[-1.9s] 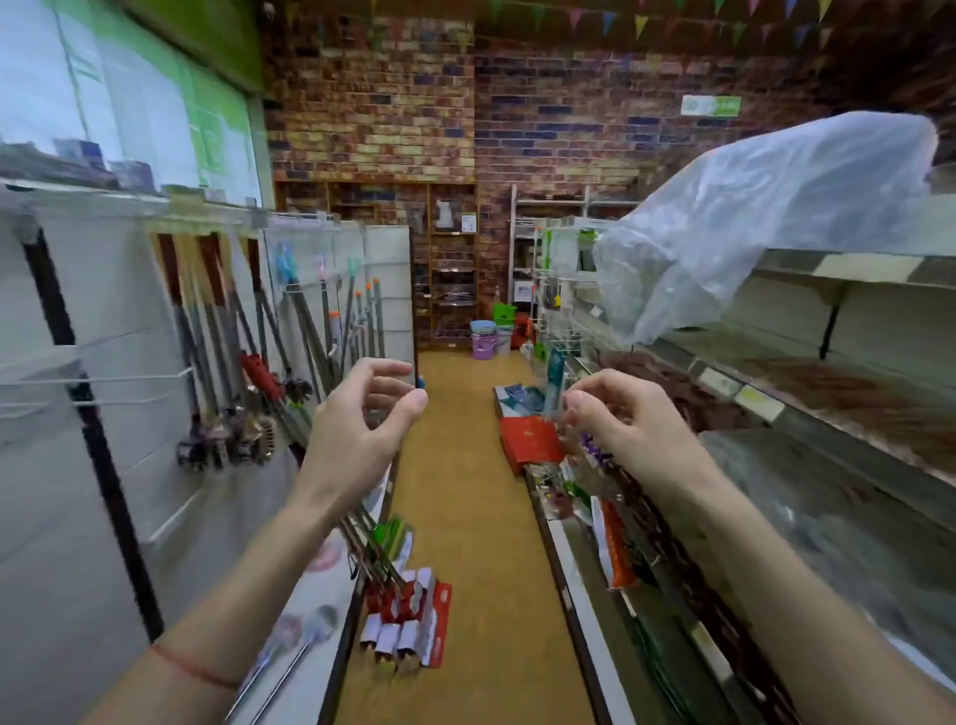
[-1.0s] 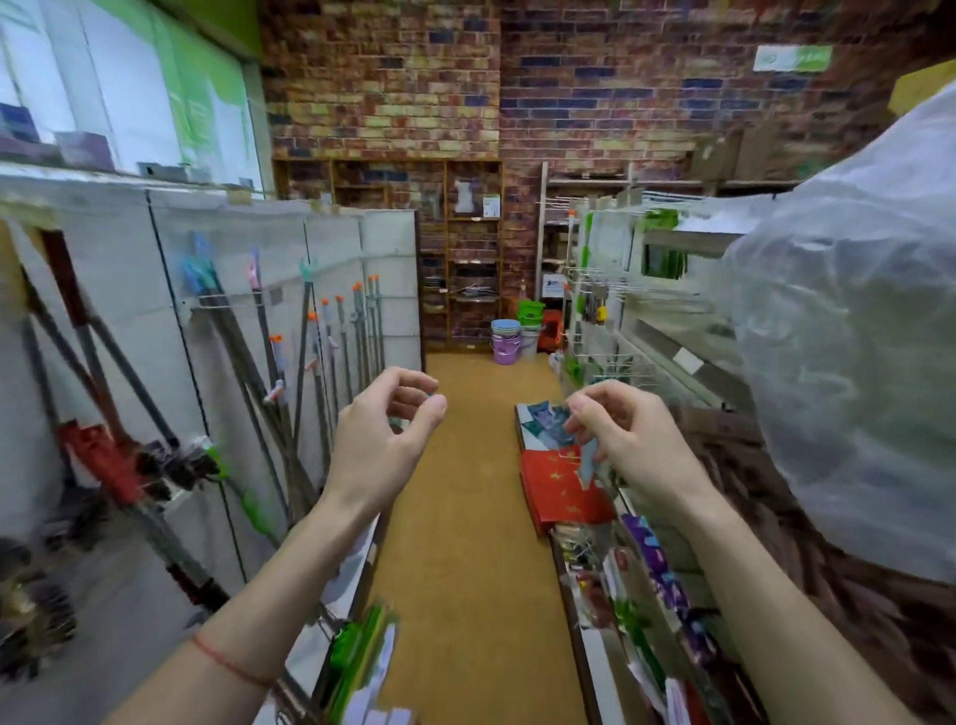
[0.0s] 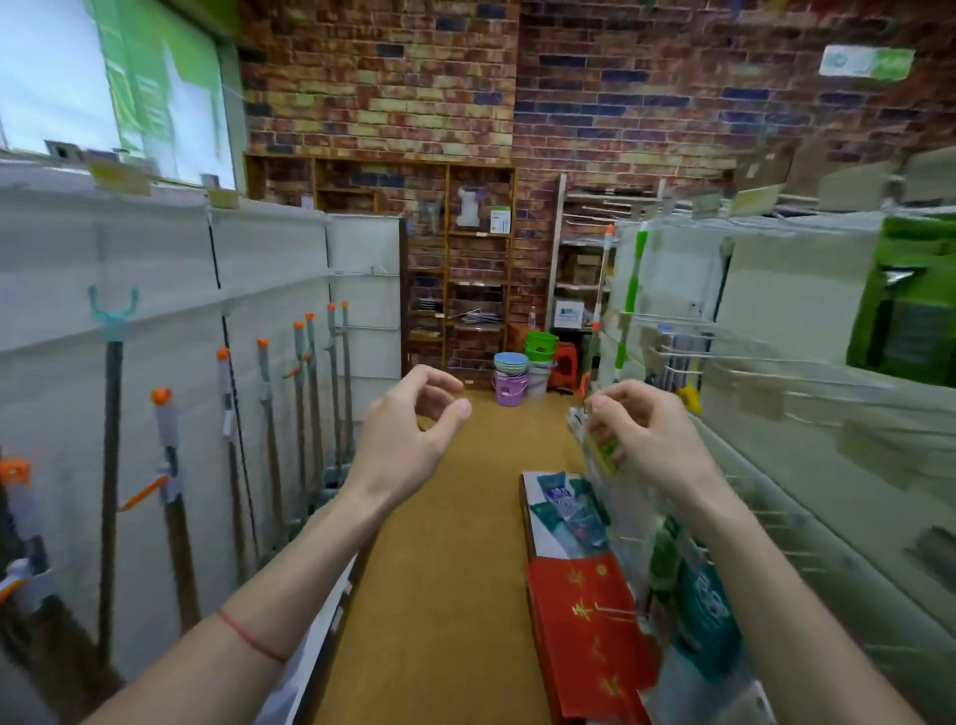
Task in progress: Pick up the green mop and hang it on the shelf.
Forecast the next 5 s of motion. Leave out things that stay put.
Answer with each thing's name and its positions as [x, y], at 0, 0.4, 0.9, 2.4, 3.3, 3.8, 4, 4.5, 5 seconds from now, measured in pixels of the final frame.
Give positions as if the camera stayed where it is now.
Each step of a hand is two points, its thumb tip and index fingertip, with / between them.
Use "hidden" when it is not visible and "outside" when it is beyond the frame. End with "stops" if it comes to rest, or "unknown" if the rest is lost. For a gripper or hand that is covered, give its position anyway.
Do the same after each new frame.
left hand: [466, 399]/[461, 391] [446, 327]/[444, 323] [436, 281]/[432, 275] [539, 275]/[540, 276] [540, 281]/[543, 283] [545, 283]/[550, 285] [539, 287]/[545, 289] [498, 311]/[504, 312] [464, 346]/[469, 351]
right hand: [596, 395]/[586, 406] [533, 333]/[528, 338] [493, 288]/[490, 292] [557, 286]/[557, 289] [555, 290]/[556, 294] [548, 293]/[551, 297] [536, 297]/[541, 305] [475, 322]/[475, 329] [404, 366]/[404, 372]

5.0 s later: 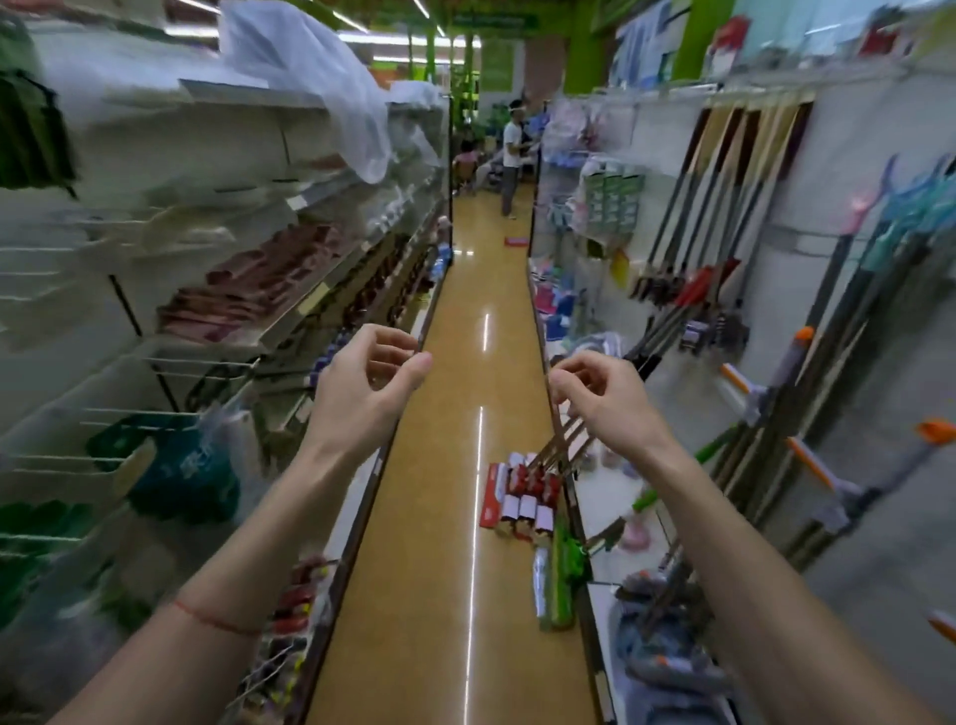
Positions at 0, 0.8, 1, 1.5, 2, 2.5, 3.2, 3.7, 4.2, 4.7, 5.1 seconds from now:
green sponge mop: [660, 487] [660, 487] [660, 487] [660, 487] [679, 484] [654, 467] [630, 413] [642, 446] outside outside hidden
left hand: [427, 351]/[419, 344] [574, 293]/[572, 292] [607, 286]/[605, 287] [637, 298]/[637, 298] [638, 336]/[638, 339] [635, 338]/[635, 341] [624, 290]/[625, 293] [697, 318]/[693, 313] [823, 506]/[825, 509] unknown
right hand: [552, 374]/[550, 388] [652, 364]/[646, 365] [668, 381]/[664, 385] [686, 428]/[684, 435] [710, 435]/[718, 448] [679, 420]/[680, 420] [660, 352]/[656, 352] [710, 368]/[688, 358] [805, 670]/[741, 631] unknown

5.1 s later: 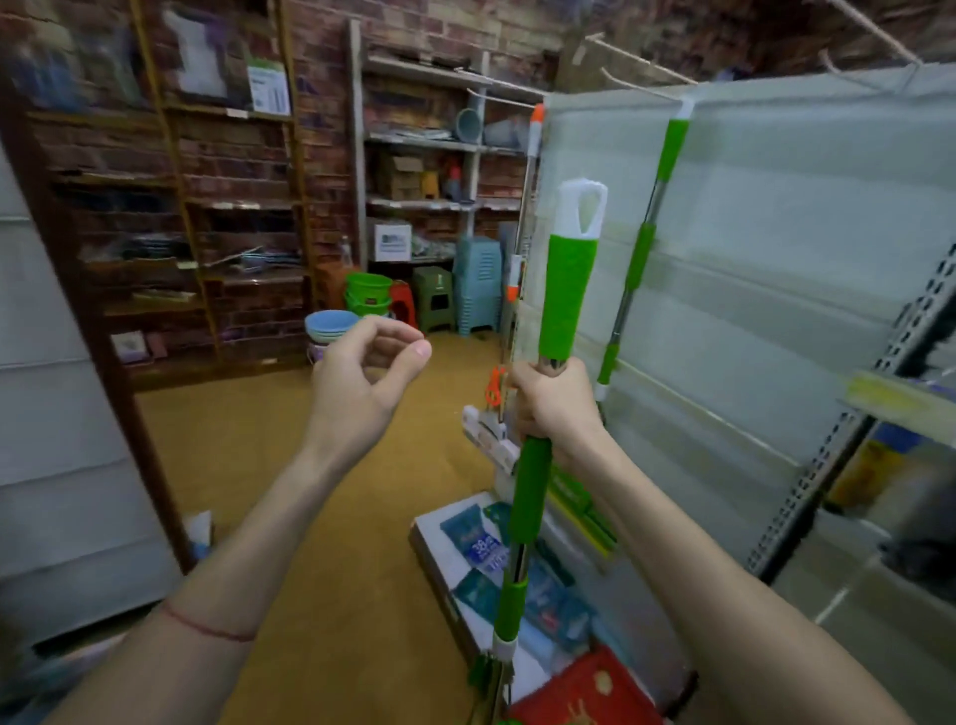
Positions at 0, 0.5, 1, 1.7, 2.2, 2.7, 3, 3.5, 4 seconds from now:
green sponge mop: [524, 523] [573, 415] [568, 322] [551, 258] [553, 260] [556, 261] [564, 266] [585, 265] [592, 262]
left hand: [424, 343]/[423, 345] [510, 274]/[509, 277] [532, 223]/[535, 228] [534, 196]/[542, 204] [529, 186]/[534, 189] [523, 182]/[528, 186] [523, 179]/[528, 183] [525, 180]/[530, 184] [528, 189]/[532, 192]
right hand: [512, 379]/[532, 387] [577, 304]/[582, 310] [603, 246]/[601, 245] [588, 197]/[589, 190] [583, 183]/[586, 178] [596, 188]/[597, 183] [611, 196]/[609, 192] [637, 199]/[633, 197] [643, 197]/[642, 201]

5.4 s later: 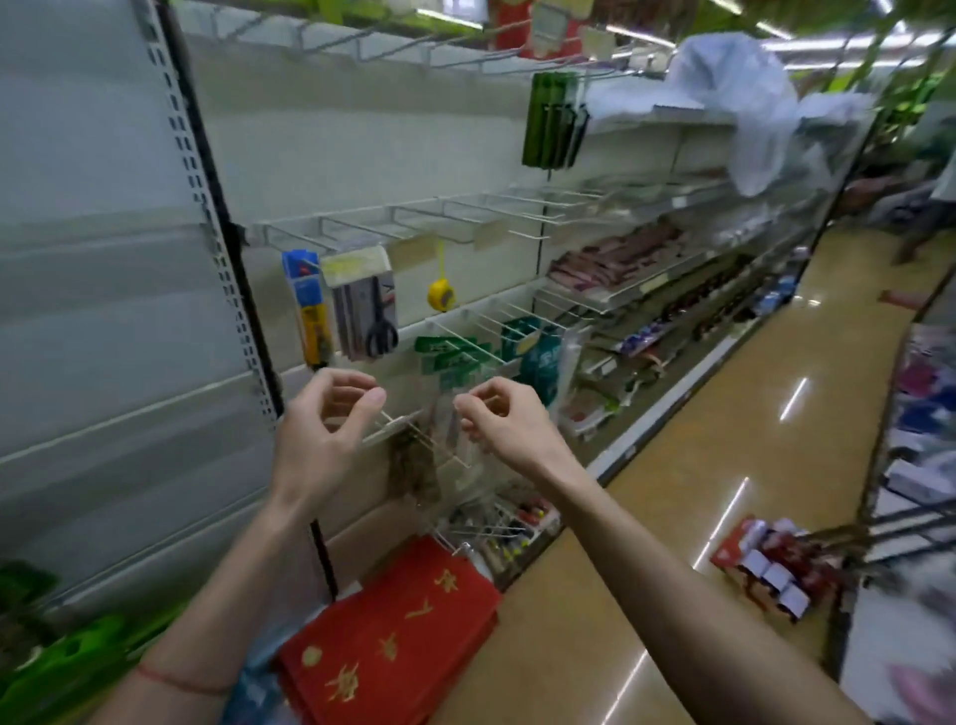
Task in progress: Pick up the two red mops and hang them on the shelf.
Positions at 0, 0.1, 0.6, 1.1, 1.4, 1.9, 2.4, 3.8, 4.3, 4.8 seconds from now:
red mop with black grip: [919, 516] [919, 516] [919, 516] [919, 516] [919, 516] [919, 516] outside outside outside outside
red mop with striped grip: [929, 526] [929, 526] [929, 526] [929, 526] [929, 526] [929, 526] [929, 526] outside outside outside
left hand: [382, 391]/[378, 389] [459, 386]/[455, 385] [713, 353]/[710, 349] [854, 351]/[853, 348] [907, 351]/[905, 352] [950, 343]/[948, 344] outside outside outside outside
right hand: [455, 396]/[461, 408] [524, 399]/[526, 411] [773, 391]/[769, 401] [908, 395]/[904, 406] [955, 388]/[948, 397] outside outside outside outside outside

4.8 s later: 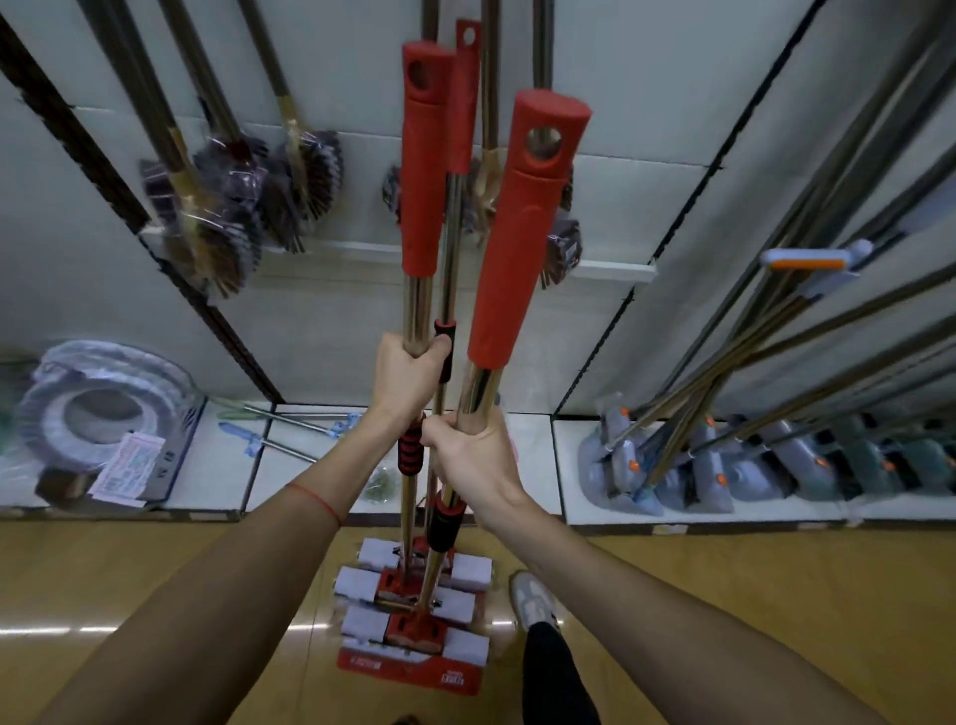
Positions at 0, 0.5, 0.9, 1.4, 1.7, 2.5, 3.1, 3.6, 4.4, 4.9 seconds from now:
red mop with black grip: [444, 523] [678, 662] outside outside outside hidden hidden hidden hidden hidden
red mop with striped grip: [411, 445] [569, 503] outside outside outside outside outside hidden hidden hidden
left hand: [447, 345]/[420, 365] [763, 389]/[699, 417] outside unknown
right hand: [430, 430]/[448, 453] [758, 576]/[890, 673] outside unknown

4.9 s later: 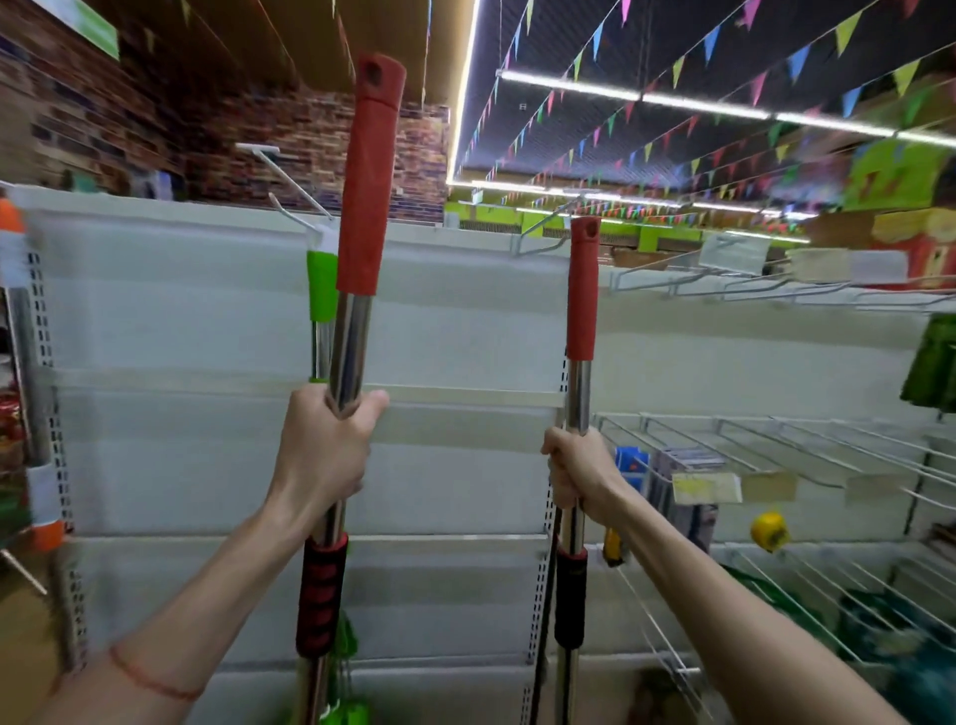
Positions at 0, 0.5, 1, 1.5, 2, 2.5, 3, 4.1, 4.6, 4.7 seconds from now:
red mop with black grip: [571, 598] [572, 588] [566, 595] [544, 584] [521, 539] [509, 506] [507, 491] [477, 507] stops
red mop with striped grip: [321, 595] [323, 605] [295, 612] [239, 646] [215, 671] [224, 663] [252, 644] [296, 664] [405, 670] [426, 663]
left hand: [378, 393]/[353, 421] [368, 396]/[333, 427] [351, 397]/[316, 429] [308, 414]/[266, 444] [288, 425]/[241, 457] [273, 423]/[231, 460] [283, 422]/[244, 463] [359, 462]/[326, 488] [459, 493]/[457, 531] [477, 498]/[471, 539]
right hand: [547, 453]/[566, 452] [534, 447]/[551, 447] [544, 450]/[561, 450] [526, 449]/[543, 440] [511, 427]/[515, 424] [498, 407]/[499, 406] [497, 401]/[497, 403] [428, 380]/[425, 397] [399, 406]/[418, 444] [422, 400]/[443, 434]

